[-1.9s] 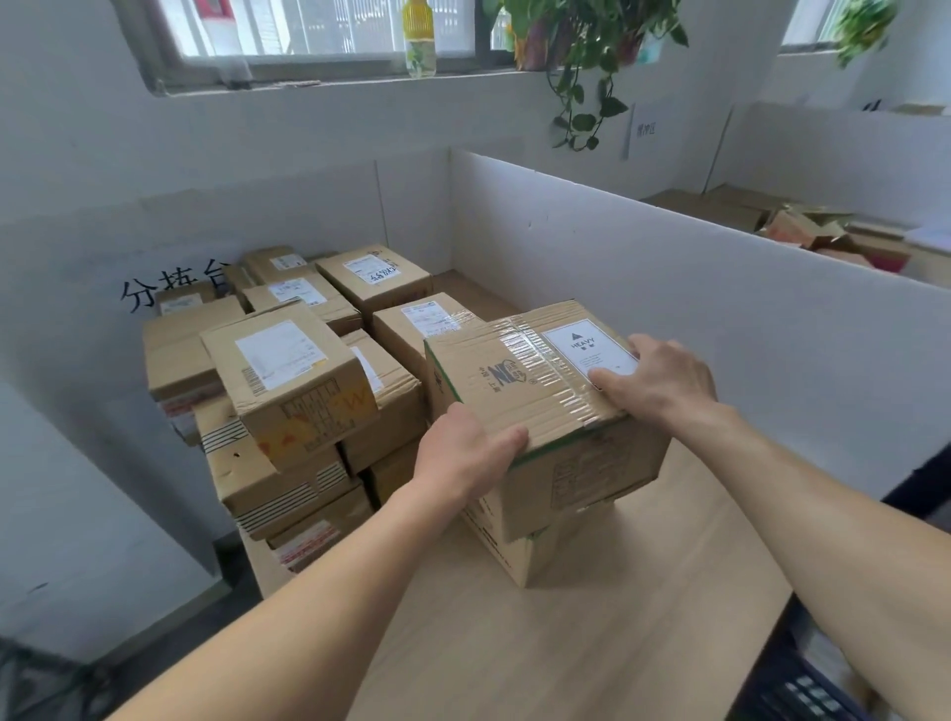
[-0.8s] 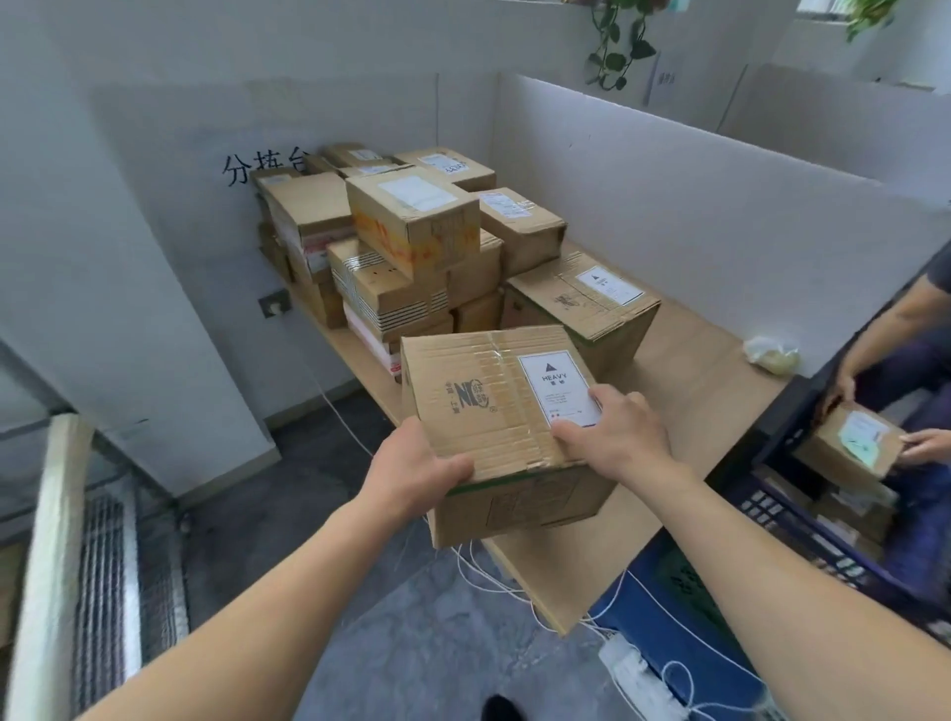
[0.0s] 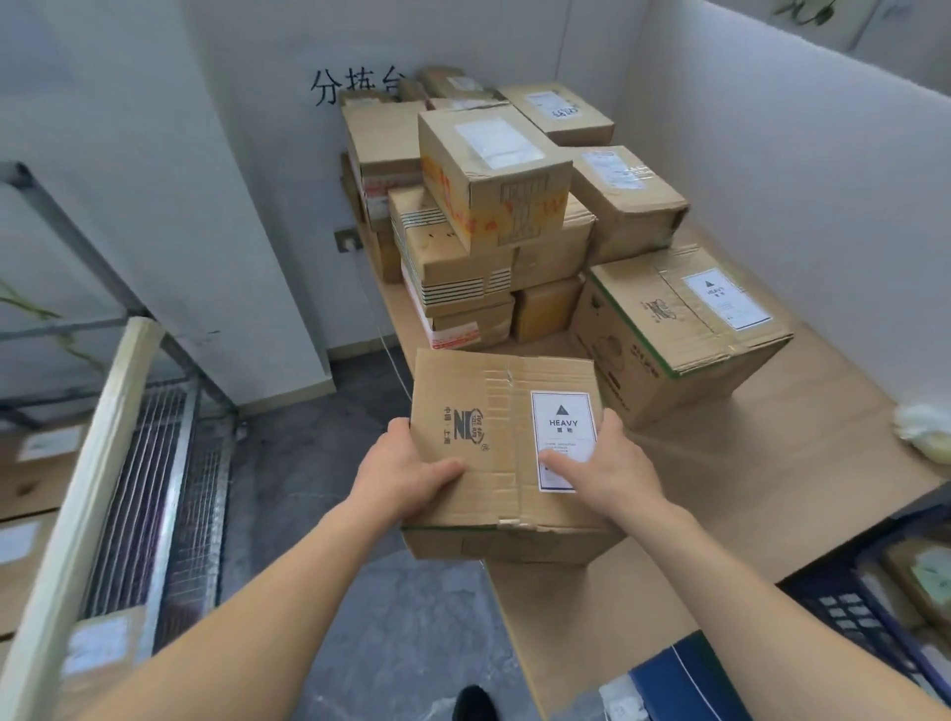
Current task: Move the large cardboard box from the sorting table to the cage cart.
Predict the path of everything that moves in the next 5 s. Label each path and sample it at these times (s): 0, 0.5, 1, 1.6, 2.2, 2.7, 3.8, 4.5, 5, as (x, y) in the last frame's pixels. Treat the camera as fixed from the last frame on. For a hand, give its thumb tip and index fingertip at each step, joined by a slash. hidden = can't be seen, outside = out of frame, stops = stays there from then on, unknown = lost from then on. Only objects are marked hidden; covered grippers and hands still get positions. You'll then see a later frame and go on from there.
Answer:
large cardboard box with HEAVY label: (508, 450) (411, 468) (76, 502) outside outside outside (43, 528) (74, 540) (83, 557)
left hand: (460, 459)/(418, 432) (362, 484)/(311, 469) (30, 541)/outside outside outside outside (58, 562)/(25, 591) (80, 573)/(55, 602) (92, 570)/(61, 612)
right hand: (540, 453)/(592, 428) (447, 459)/(500, 436) (141, 481)/(211, 419) outside outside outside (71, 495)/(57, 477) (96, 508)/(83, 494) (103, 528)/(95, 527)

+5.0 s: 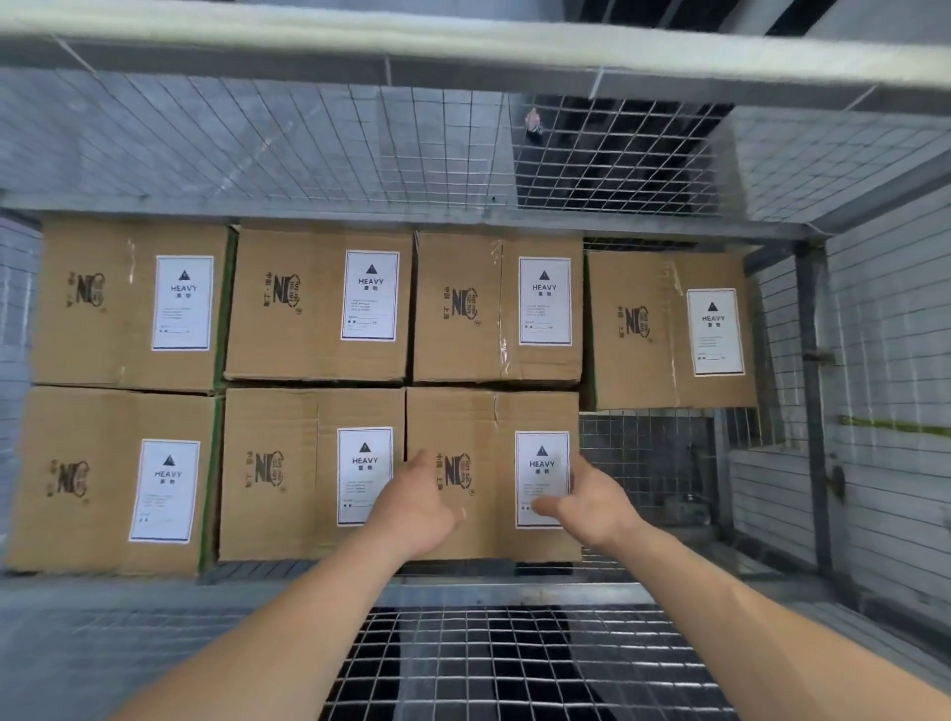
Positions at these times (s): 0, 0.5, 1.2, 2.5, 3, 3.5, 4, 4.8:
large cardboard box with HEAVY label: (493, 473) (473, 576) stops
left hand: (463, 507)/(423, 443) (540, 493)/(487, 331) unknown
right hand: (534, 503)/(546, 462) (660, 487)/(712, 405) unknown

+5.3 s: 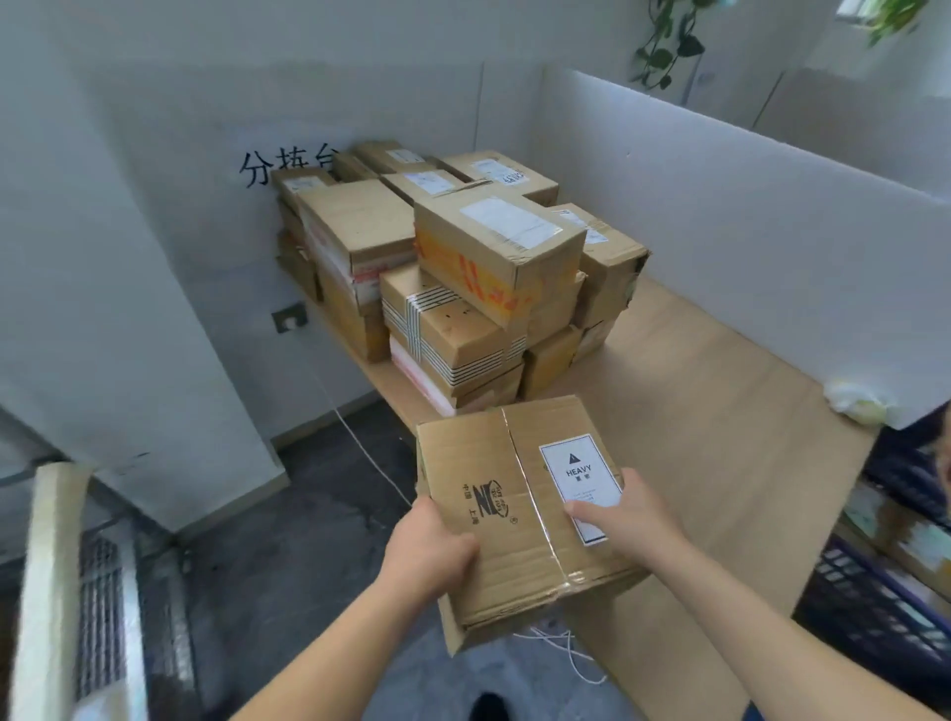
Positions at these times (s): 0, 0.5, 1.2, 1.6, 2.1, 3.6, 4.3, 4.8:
large cardboard box with HEAVY label: (523, 513) (181, 586) outside outside outside outside outside (1, 639)
left hand: (464, 540)/(449, 518) (87, 660)/(27, 661) outside outside outside outside outside (13, 695)/outside
right hand: (565, 508)/(604, 489) (264, 552)/(296, 527) outside outside outside (6, 572)/outside outside (21, 593)/(5, 581)

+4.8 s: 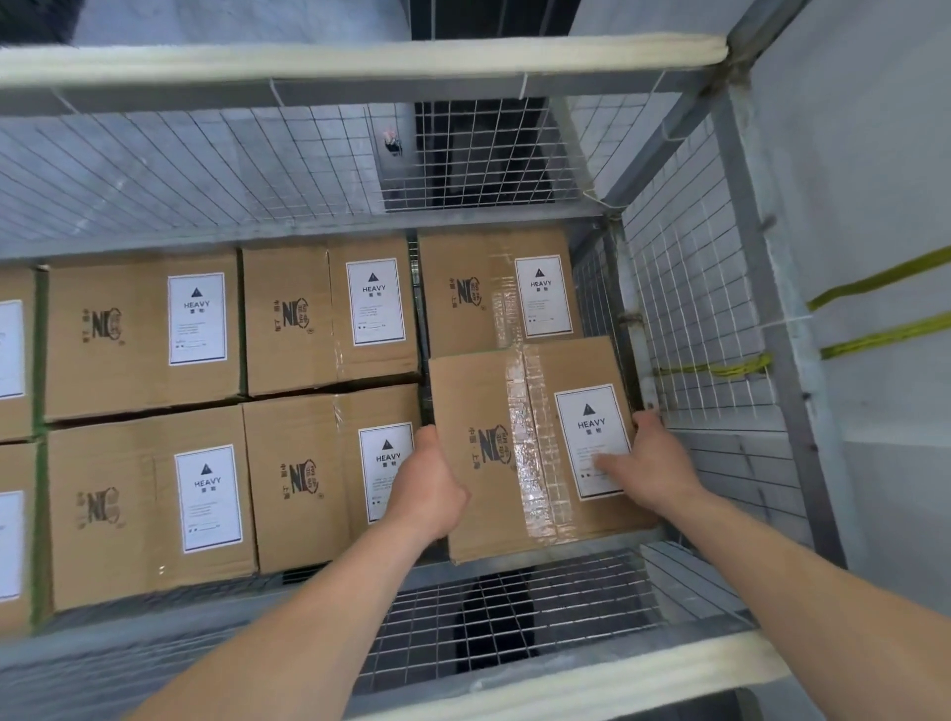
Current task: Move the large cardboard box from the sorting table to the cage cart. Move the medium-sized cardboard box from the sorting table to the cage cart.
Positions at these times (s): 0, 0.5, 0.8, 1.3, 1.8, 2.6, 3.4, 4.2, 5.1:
large cardboard box with HEAVY label: (538, 444) (523, 458) (525, 457) (516, 450) stops
left hand: (455, 486)/(445, 442) (467, 500)/(436, 437) (478, 492)/(452, 433) (442, 484)/(418, 391) (346, 653)/(365, 286) unknown
right hand: (593, 461)/(619, 428) (571, 468)/(574, 429) (569, 476)/(574, 450) (544, 475)/(571, 430) (564, 646)/(699, 509) unknown

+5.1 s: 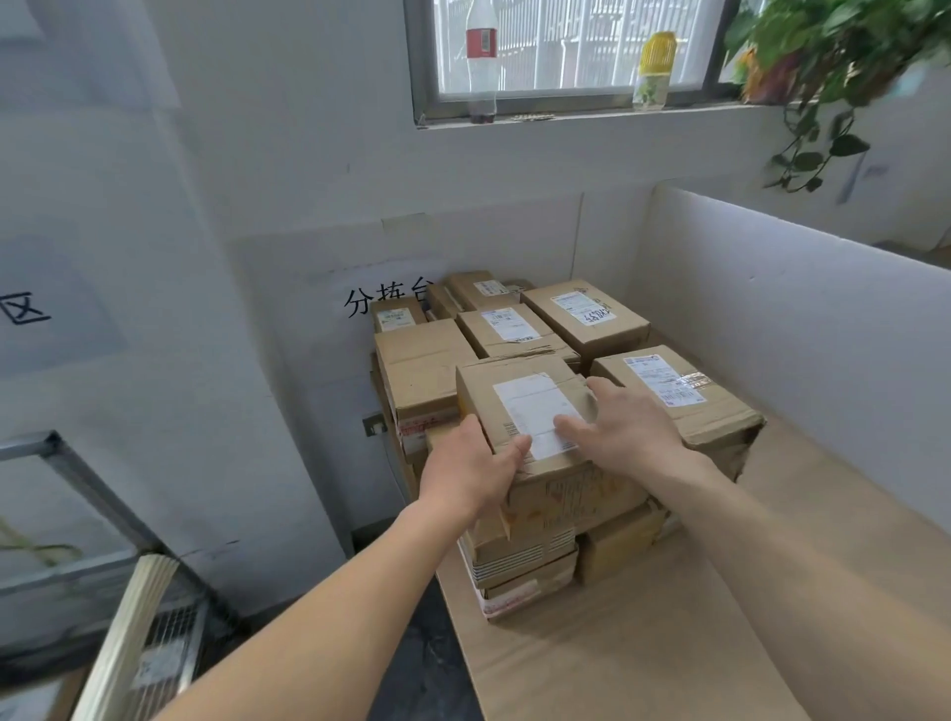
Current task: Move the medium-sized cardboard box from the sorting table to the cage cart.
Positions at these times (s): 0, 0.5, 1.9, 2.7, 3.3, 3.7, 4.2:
medium cardboard box with orange print and white label: (535, 431) (497, 443) hidden hidden hidden outside outside
left hand: (527, 432)/(495, 421) (490, 459)/(455, 436) unknown
right hand: (558, 410)/(583, 385) (507, 432)/(536, 393) unknown

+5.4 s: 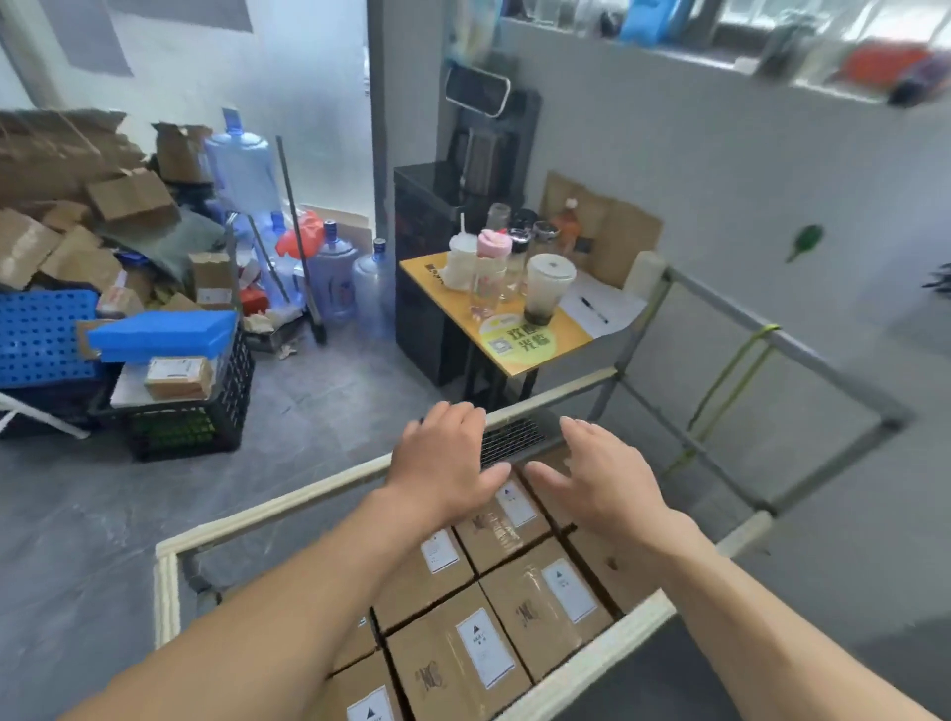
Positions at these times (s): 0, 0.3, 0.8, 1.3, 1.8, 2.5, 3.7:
cardboard box with striped tape: hidden hidden hidden hidden outside outside (790, 614)
left hand: (508, 458)/(483, 421) (731, 505)/(695, 432) outside outside outside outside (756, 625)/(710, 562)
right hand: (526, 459)/(559, 434) (751, 511)/(796, 489) outside outside outside outside (799, 628)/(818, 606)

